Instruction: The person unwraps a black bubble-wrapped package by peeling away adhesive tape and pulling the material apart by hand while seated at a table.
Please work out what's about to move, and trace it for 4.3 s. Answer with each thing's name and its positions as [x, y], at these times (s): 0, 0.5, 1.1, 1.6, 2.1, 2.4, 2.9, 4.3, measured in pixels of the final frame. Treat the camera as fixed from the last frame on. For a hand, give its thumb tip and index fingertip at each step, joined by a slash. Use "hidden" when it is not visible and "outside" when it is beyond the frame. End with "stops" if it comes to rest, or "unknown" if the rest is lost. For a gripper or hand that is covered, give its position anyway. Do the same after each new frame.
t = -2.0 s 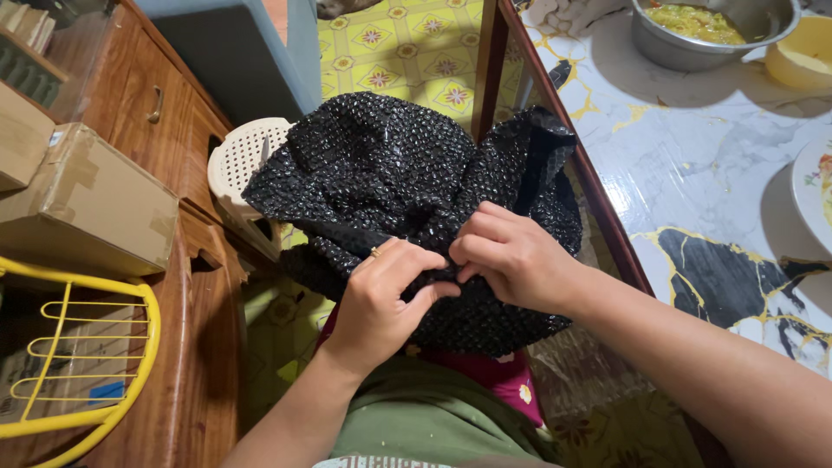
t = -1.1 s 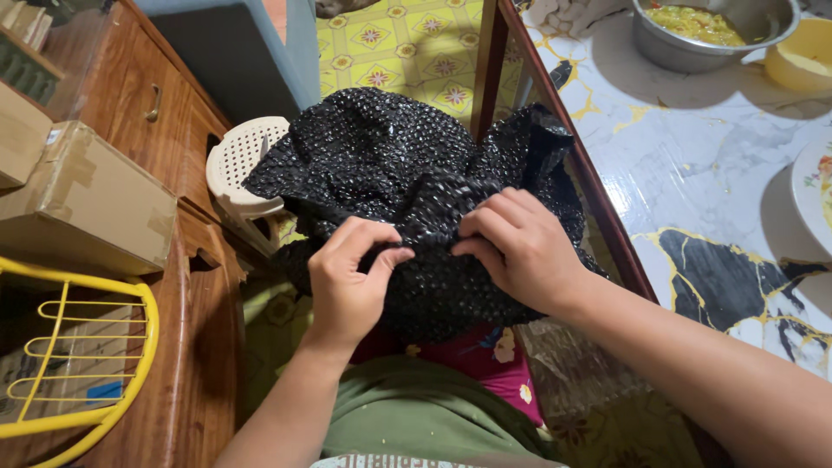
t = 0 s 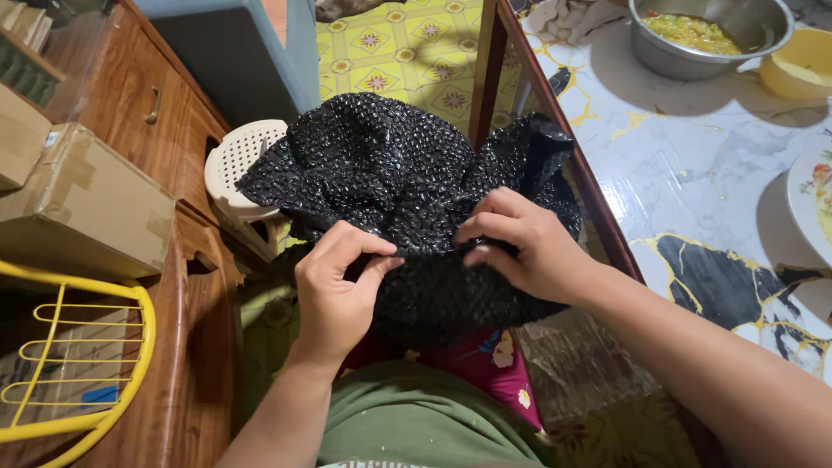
left hand: [397, 254]/[388, 244] [440, 278]/[431, 243] [417, 266]/[410, 260] [457, 316]/[438, 294] [427, 249]/[425, 229] [419, 248]/[408, 236] [418, 255]/[402, 256] [431, 266]/[425, 266]
right hand: [472, 261]/[464, 240] [467, 272]/[479, 252] [452, 287]/[463, 261] [474, 248]/[486, 233] [455, 273]/[466, 229] [469, 249]/[473, 239] [482, 247]/[476, 247] [465, 267]/[470, 254]

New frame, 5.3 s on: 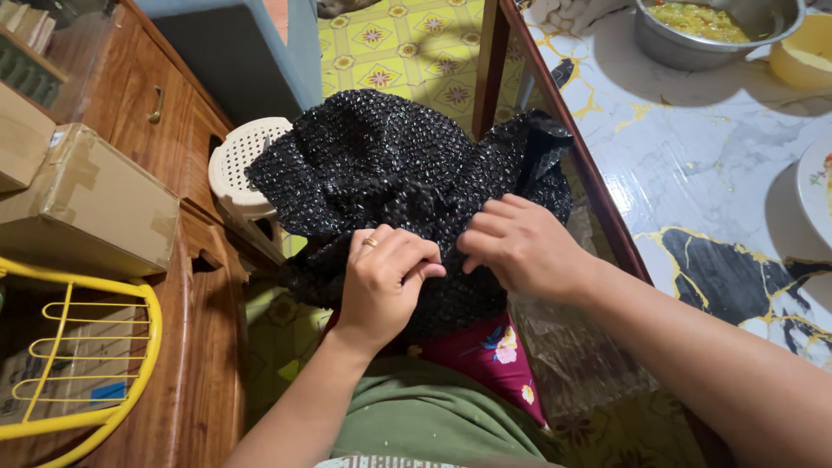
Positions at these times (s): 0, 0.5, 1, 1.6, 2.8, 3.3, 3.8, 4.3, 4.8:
left hand: [440, 263]/[429, 263] [419, 243]/[418, 230] [434, 256]/[425, 249] [418, 249]/[409, 237] [421, 247]/[403, 246] [419, 250]/[403, 251] [402, 248]/[422, 220] [432, 252]/[429, 243] [450, 262]/[448, 254]
right hand: [477, 266]/[474, 255] [468, 267]/[473, 234] [471, 265]/[480, 243] [478, 260]/[487, 229] [479, 252]/[496, 227] [476, 256]/[490, 232] [472, 245]/[493, 207] [470, 261]/[474, 226] [466, 268]/[468, 257]

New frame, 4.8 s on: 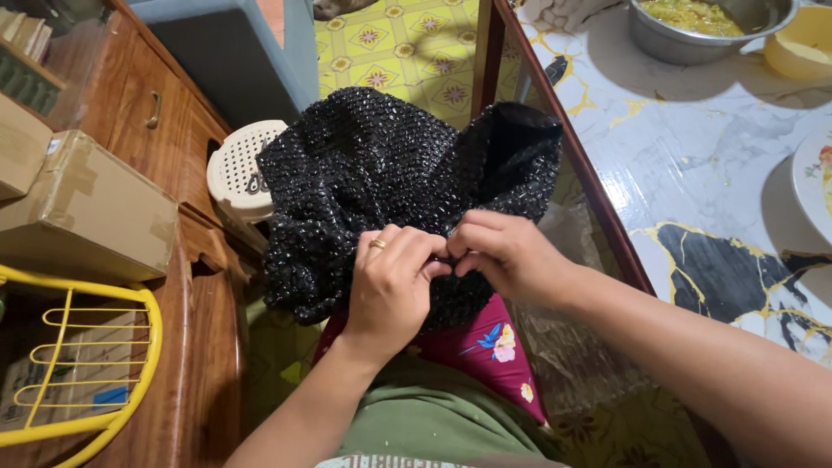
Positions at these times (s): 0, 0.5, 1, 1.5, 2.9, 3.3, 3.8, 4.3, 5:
black bubble wrap sheet: [397, 208] [401, 209] [395, 208] [394, 207] [387, 212] [387, 213] [387, 215] [375, 219] [373, 221]
left hand: [442, 261]/[440, 253] [443, 252]/[428, 240] [424, 255]/[417, 251] [438, 281]/[440, 283] [427, 217]/[416, 200] [425, 227]/[415, 216] [405, 226]/[392, 228] [407, 225]/[396, 222] [404, 226]/[402, 210]
right hand: [459, 267]/[461, 256] [462, 248]/[470, 228] [459, 263]/[469, 246] [477, 252]/[482, 224] [500, 202]/[520, 173] [483, 213]/[491, 211] [474, 227]/[481, 220] [445, 256]/[441, 232] [454, 245]/[460, 206]

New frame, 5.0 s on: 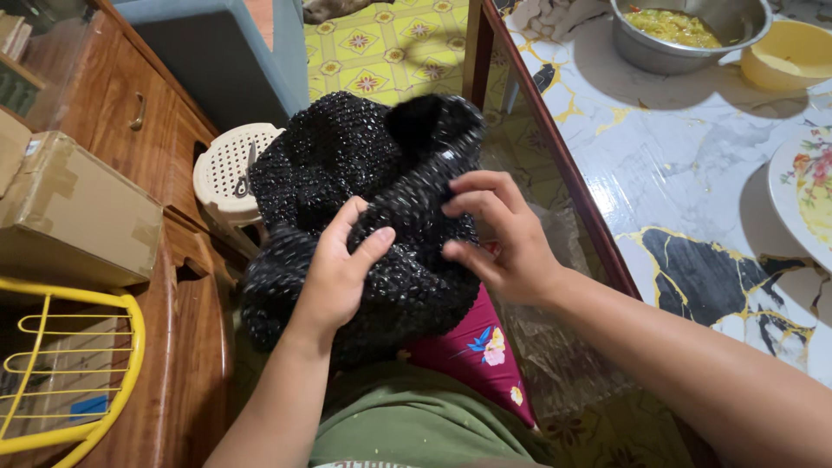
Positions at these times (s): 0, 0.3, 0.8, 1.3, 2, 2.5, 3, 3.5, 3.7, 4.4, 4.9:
black bubble wrap sheet: [364, 225] [365, 223] [352, 228] [357, 232] [350, 236] [349, 238] [349, 237] [346, 240] stops
left hand: [394, 230]/[393, 214] [409, 251]/[386, 213] [410, 255]/[418, 208] [421, 256]/[416, 244] [399, 255]/[388, 245] [433, 281]/[432, 246] [407, 248]/[390, 245] [399, 250]/[383, 246] [401, 252]/[384, 249] [404, 249]/[400, 232] [404, 282]/[397, 269]
right hand: [444, 249]/[450, 211] [442, 251]/[446, 218] [454, 236]/[449, 225] [462, 243]/[457, 240] [446, 251]/[463, 231] [440, 266]/[460, 245] [451, 241]/[455, 217] [450, 233]/[460, 226] [456, 238]/[463, 233] [477, 222]/[453, 196] [452, 232]/[451, 224]

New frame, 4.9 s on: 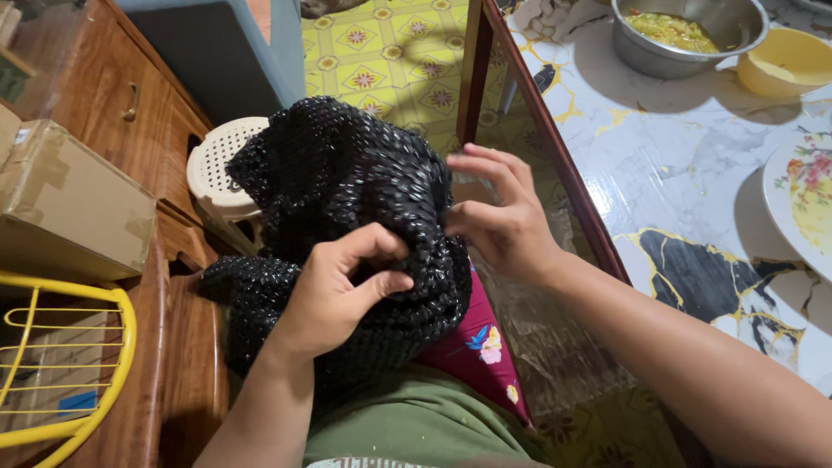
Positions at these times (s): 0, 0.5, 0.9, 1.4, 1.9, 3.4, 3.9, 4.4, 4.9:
left hand: [407, 280]/[400, 267] [410, 282]/[394, 264] [345, 234]/[362, 214] [416, 256]/[407, 246] [410, 255]/[413, 253] [430, 280]/[416, 241] [425, 272]/[413, 250] [401, 255]/[396, 248] [431, 276]/[418, 263]
right hand: [454, 232]/[453, 223] [477, 198]/[475, 191] [464, 210]/[471, 195] [469, 201]/[475, 204] [454, 227]/[471, 220] [452, 249]/[461, 232] [463, 225]/[479, 217] [444, 260]/[457, 225] [445, 258]/[444, 238]

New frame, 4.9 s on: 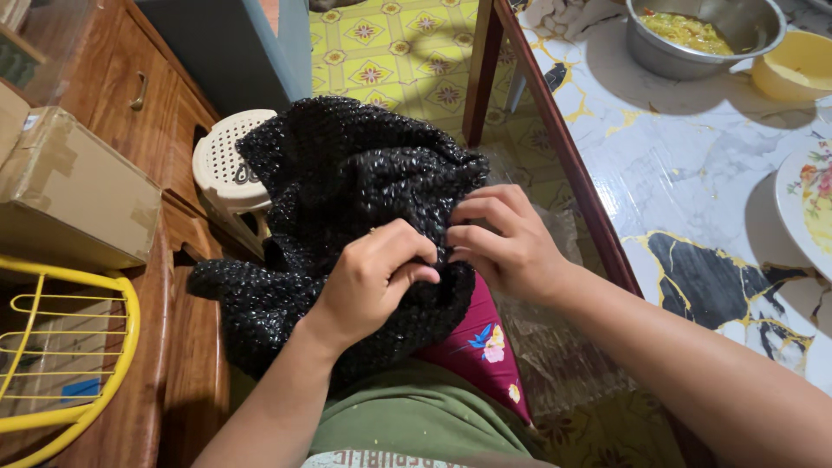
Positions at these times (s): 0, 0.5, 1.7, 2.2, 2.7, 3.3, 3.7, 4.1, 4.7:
left hand: [438, 273]/[425, 259] [426, 262]/[417, 234] [412, 251]/[398, 235] [432, 267]/[431, 236] [439, 269]/[428, 252] [422, 244]/[415, 242] [404, 241]/[405, 242] [410, 244]/[410, 240] [430, 266]/[410, 255]
right hand: [452, 255]/[451, 235] [488, 222]/[484, 214] [459, 291]/[480, 253] [456, 254]/[458, 238] [456, 258]/[466, 246] [440, 281]/[458, 240] [439, 274]/[452, 259] stops

